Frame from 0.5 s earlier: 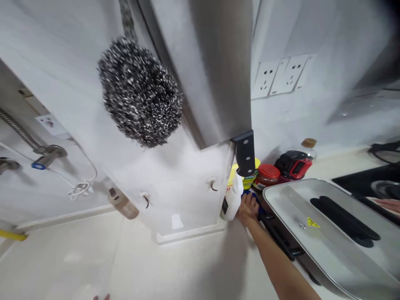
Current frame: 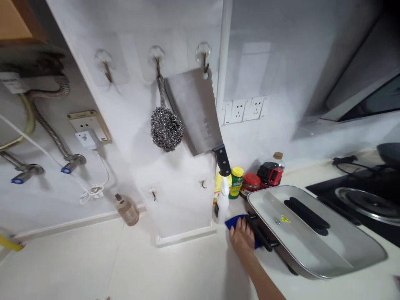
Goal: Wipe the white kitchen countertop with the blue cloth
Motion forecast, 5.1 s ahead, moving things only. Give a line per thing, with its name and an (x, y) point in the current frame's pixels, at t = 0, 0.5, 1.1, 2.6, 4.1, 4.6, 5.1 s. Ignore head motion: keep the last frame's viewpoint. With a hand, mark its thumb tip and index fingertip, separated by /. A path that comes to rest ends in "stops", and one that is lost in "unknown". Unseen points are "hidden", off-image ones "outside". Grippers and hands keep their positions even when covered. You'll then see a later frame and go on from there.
blue cloth: (244, 230) outside outside outside (147, 234) (148, 223) (147, 268)
right hand: (235, 227)/(241, 219) outside/(236, 287) outside outside/(143, 298) unknown

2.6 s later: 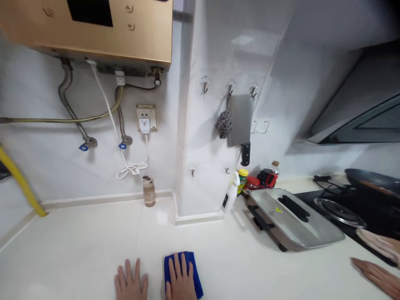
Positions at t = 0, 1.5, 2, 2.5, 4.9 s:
blue cloth: (182, 274) (166, 213) (166, 205) (170, 237) (126, 233)
left hand: (142, 277)/(138, 261) (170, 212)/(170, 204) (169, 204)/(170, 197) (175, 241)/(173, 227) (139, 234)/(133, 222)

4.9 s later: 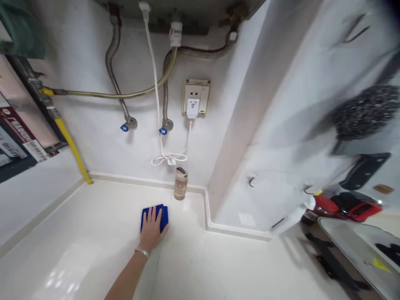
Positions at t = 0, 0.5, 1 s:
blue cloth: (154, 219) (162, 198) (165, 223)
left hand: (166, 224)/(161, 210) (168, 198)/(169, 190) (172, 226)/(172, 213)

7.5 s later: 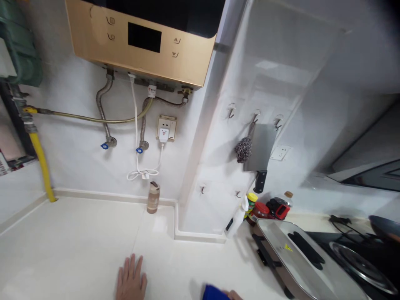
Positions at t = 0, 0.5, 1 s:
blue cloth: hidden (221, 236) (204, 238)

